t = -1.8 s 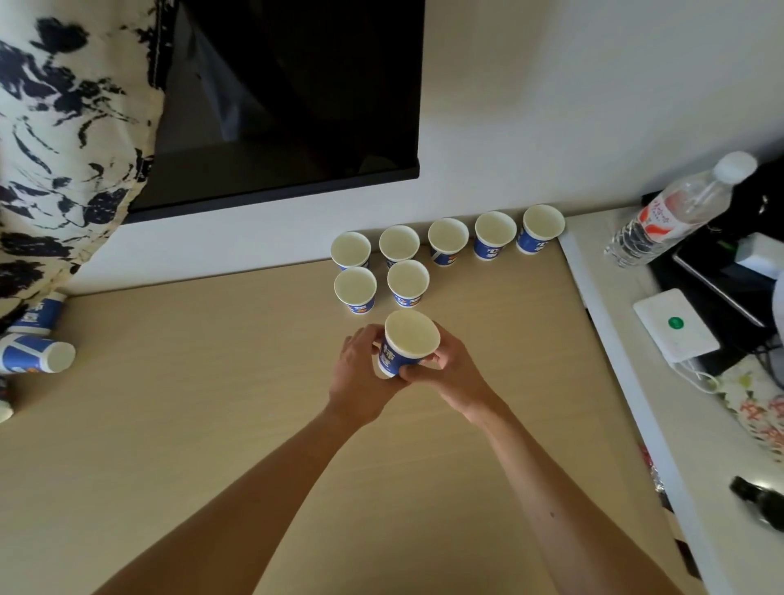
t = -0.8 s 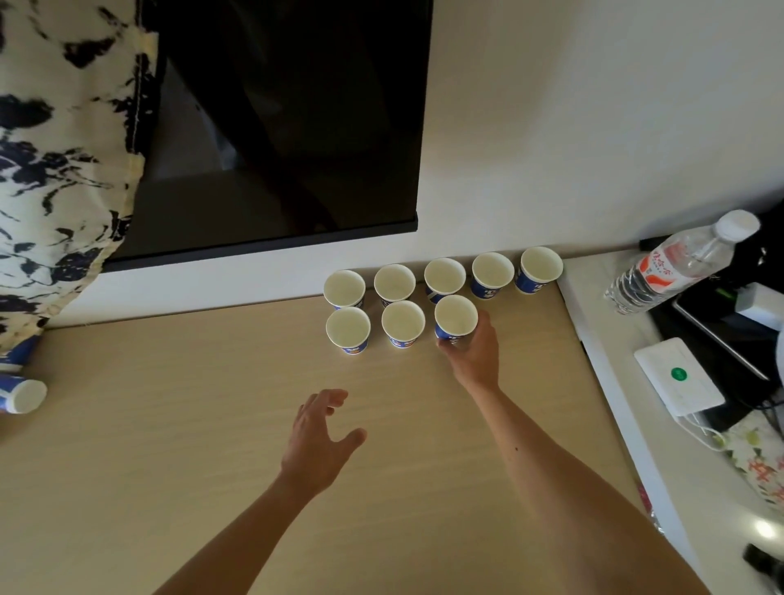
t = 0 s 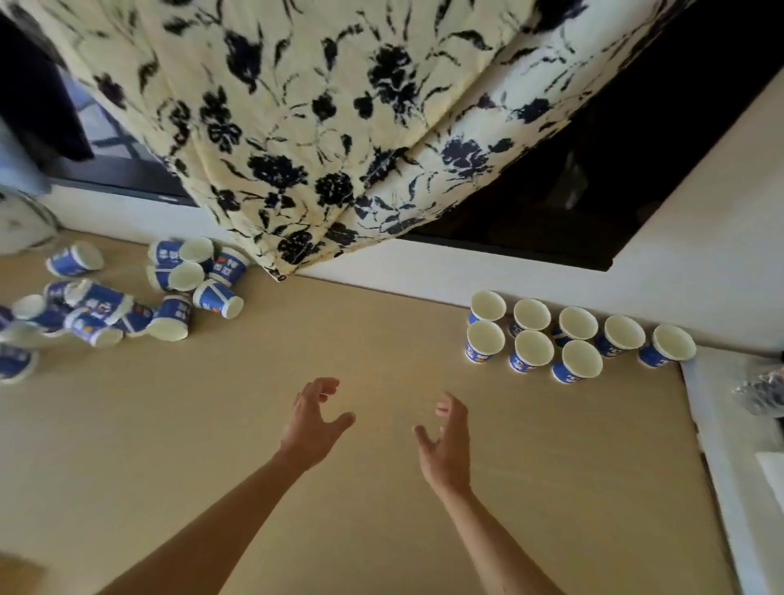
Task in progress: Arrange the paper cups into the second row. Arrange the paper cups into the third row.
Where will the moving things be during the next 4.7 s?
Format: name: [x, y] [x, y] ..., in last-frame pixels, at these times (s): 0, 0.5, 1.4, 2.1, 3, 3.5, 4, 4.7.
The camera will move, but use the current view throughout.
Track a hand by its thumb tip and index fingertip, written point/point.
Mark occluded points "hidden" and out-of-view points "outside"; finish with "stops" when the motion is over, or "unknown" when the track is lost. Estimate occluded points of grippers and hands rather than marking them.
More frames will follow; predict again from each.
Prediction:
blue and white paper cup: [218, 299] [218, 299] [215, 300] [222, 326] [446, 423] [623, 440] [625, 382] [624, 370]
blue and white paper cup: [170, 319] [170, 319] [174, 320] [165, 369] [348, 419] [513, 441] [502, 428] [519, 434]
left hand: [353, 415]/[338, 384] [181, 417]/[166, 391] [151, 351]/[176, 309] [158, 384]/[154, 356] [353, 448]/[340, 408] [534, 476]/[514, 431] [522, 459]/[507, 416] [543, 465]/[524, 420]
right hand: [417, 431]/[439, 396] [233, 422]/[252, 379] [201, 320]/[203, 278] [202, 341]/[228, 304] [413, 445]/[447, 421] [597, 454]/[635, 442] [604, 397]/[635, 388] [602, 382]/[634, 366]

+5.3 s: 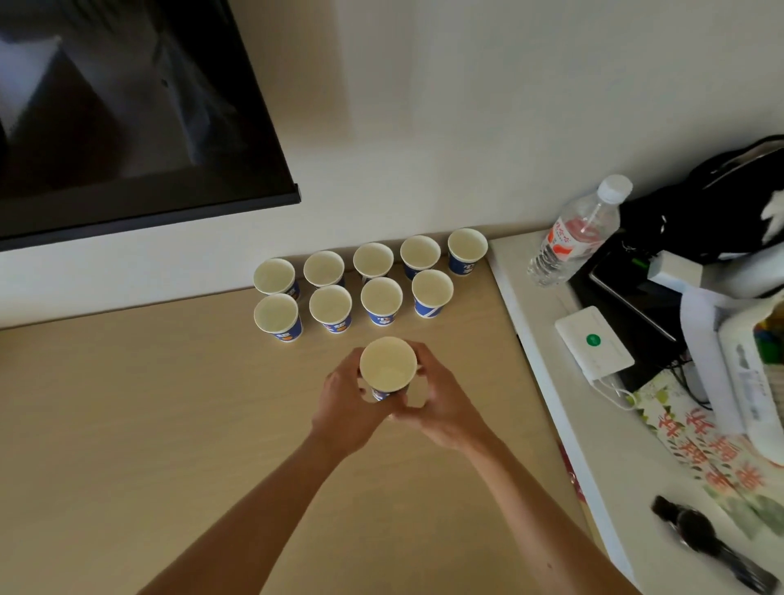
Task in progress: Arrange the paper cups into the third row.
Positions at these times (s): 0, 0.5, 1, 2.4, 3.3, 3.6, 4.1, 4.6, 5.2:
blue and white paper cup: [388, 368] [489, 298] [478, 285] hidden hidden hidden hidden hidden [476, 286]
blue and white paper cup: outside outside outside outside outside outside outside outside [151, 423]
blue and white paper cup: outside outside outside outside outside outside outside outside [260, 402]
left hand: [405, 396]/[386, 356] [387, 403]/[365, 360] [346, 410]/[327, 374] outside outside outside outside outside [165, 453]/[143, 408]
right hand: [387, 410]/[391, 352] [466, 314]/[496, 291] [460, 302]/[491, 280] outside outside outside outside outside/[10, 397] [236, 428]/[270, 394]

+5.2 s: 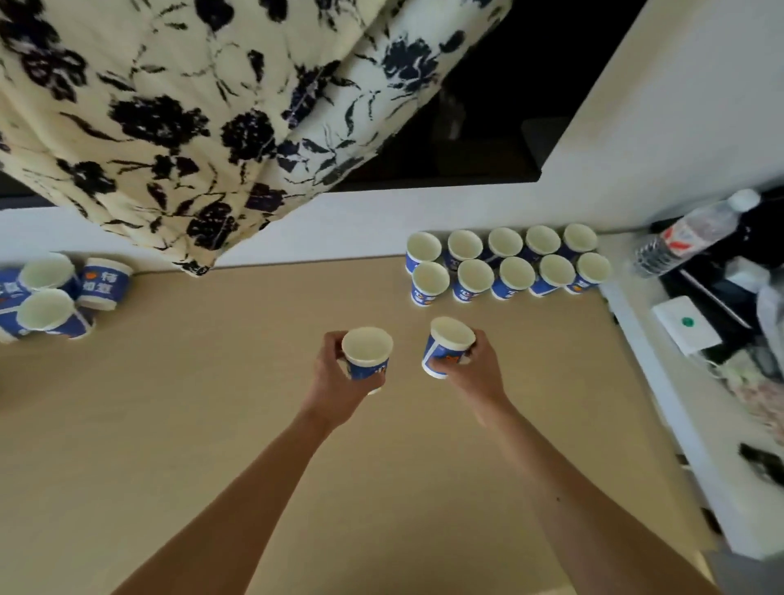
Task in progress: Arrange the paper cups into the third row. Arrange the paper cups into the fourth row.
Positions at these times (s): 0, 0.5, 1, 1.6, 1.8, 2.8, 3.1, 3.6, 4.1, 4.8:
blue and white paper cup: [366, 355] [438, 321] stops
blue and white paper cup: [447, 346] [507, 335] [503, 327] [488, 317] [487, 314] stops
left hand: [383, 379]/[356, 342] [450, 340]/[427, 312] [449, 335]/[428, 308] [441, 354]/[410, 313] [434, 362]/[403, 321] [304, 389]/[275, 359] [132, 445]/[104, 421] outside outside outside
right hand: [430, 365]/[453, 341] [488, 350]/[515, 323] [486, 344]/[511, 316] [472, 333]/[497, 304] [472, 329]/[495, 301] [386, 382]/[410, 350] [243, 396]/[263, 356] outside/[2, 386] outside outside/[0, 353]

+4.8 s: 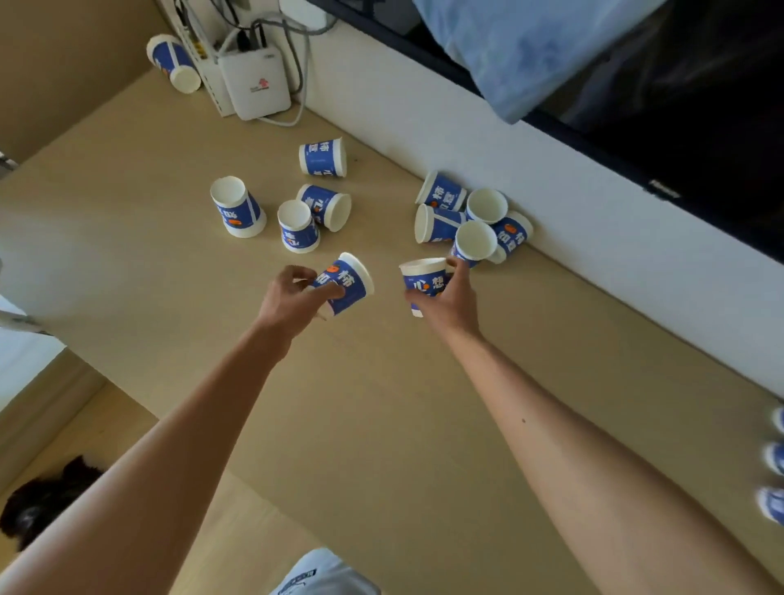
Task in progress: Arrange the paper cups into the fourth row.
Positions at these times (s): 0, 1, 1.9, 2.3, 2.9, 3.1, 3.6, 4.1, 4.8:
blue and white paper cup: [424, 283] outside outside outside outside stops
blue and white paper cup: [342, 283] [773, 549] outside outside outside outside outside outside outside
left hand: [342, 291]/[321, 277] outside outside outside outside outside outside outside [751, 551]/[739, 500]
right hand: [407, 293]/[442, 260] outside outside outside outside outside outside outside outside

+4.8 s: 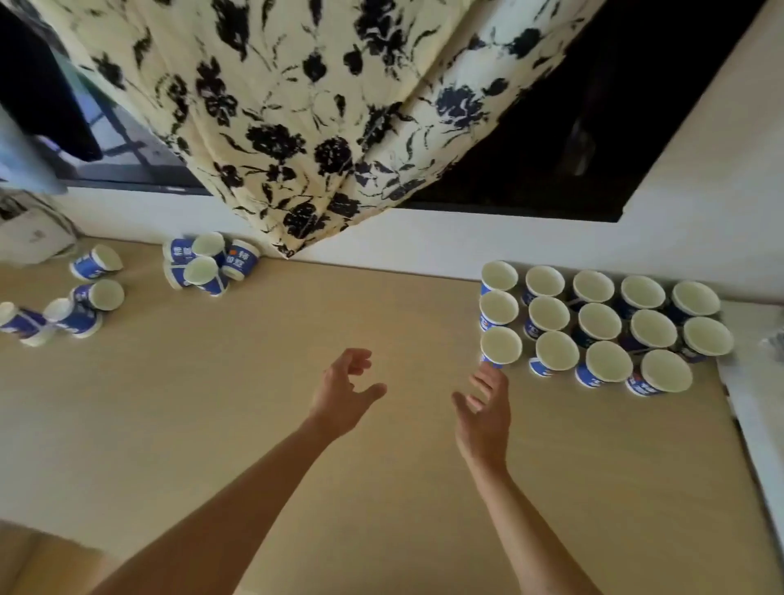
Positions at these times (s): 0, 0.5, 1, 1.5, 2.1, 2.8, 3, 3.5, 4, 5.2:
blue and white paper cup: [205, 276] [205, 276] [205, 276] [218, 278] [207, 311] [223, 329] [245, 337] [437, 388] [690, 434] [715, 381]
blue and white paper cup: [209, 247] [209, 247] [209, 247] [214, 246] [170, 293] [186, 313] [203, 318] [370, 372] [534, 420] [532, 425]
left hand: [384, 388]/[371, 357] [209, 378]/[197, 356] [129, 375]/[117, 356] [134, 362]/[125, 347] [166, 314]/[163, 282] [205, 329]/[204, 311] [222, 334]/[221, 314] [388, 396]/[381, 366] [549, 460]/[536, 409] [541, 463]/[529, 412]
right hand: [456, 397]/[481, 367] [263, 344]/[277, 311] [194, 275]/[204, 254] [222, 260]/[219, 256] [203, 293]/[187, 289] [210, 289]/[231, 293] [209, 335]/[253, 309] [417, 391]/[442, 359] [668, 439]/[715, 425] [699, 421]/[749, 414]

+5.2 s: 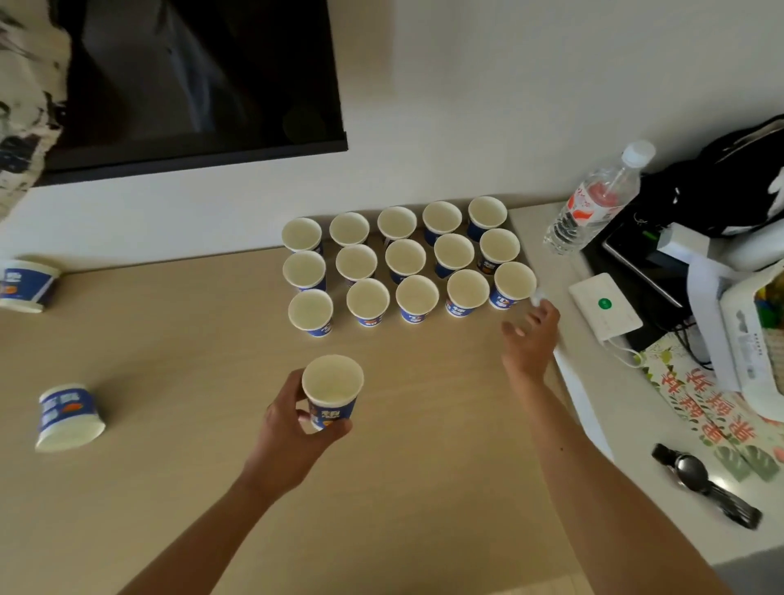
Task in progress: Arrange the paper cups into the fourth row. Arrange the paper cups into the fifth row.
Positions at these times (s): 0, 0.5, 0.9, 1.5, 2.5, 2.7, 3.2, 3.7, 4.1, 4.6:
blue and white paper cup: [331, 390] [309, 395] [325, 365] [324, 356] stops
blue and white paper cup: [69, 417] [69, 417] [69, 417] [69, 417] [69, 417] [69, 417] [259, 309] [272, 346] [307, 383] [404, 371]
blue and white paper cup: outside outside outside outside outside outside [151, 344] [140, 378] [175, 405] [292, 409]
left hand: [347, 426]/[327, 377] [325, 430]/[304, 384] [302, 448]/[274, 395] [270, 450]/[247, 411] [174, 451]/[156, 415] [69, 440]/[77, 393] [47, 384]/[84, 332] [75, 411]/[58, 372] [118, 447]/[92, 408] [274, 457]/[250, 407]
right hand: [503, 327]/[538, 307] [308, 432]/[318, 379] [311, 388]/[325, 353] [310, 378]/[326, 348] [270, 455]/[288, 412] [172, 431]/[202, 377] [138, 350]/[153, 296] [149, 382]/[166, 348] [167, 431]/[198, 388] [331, 419]/[364, 376]

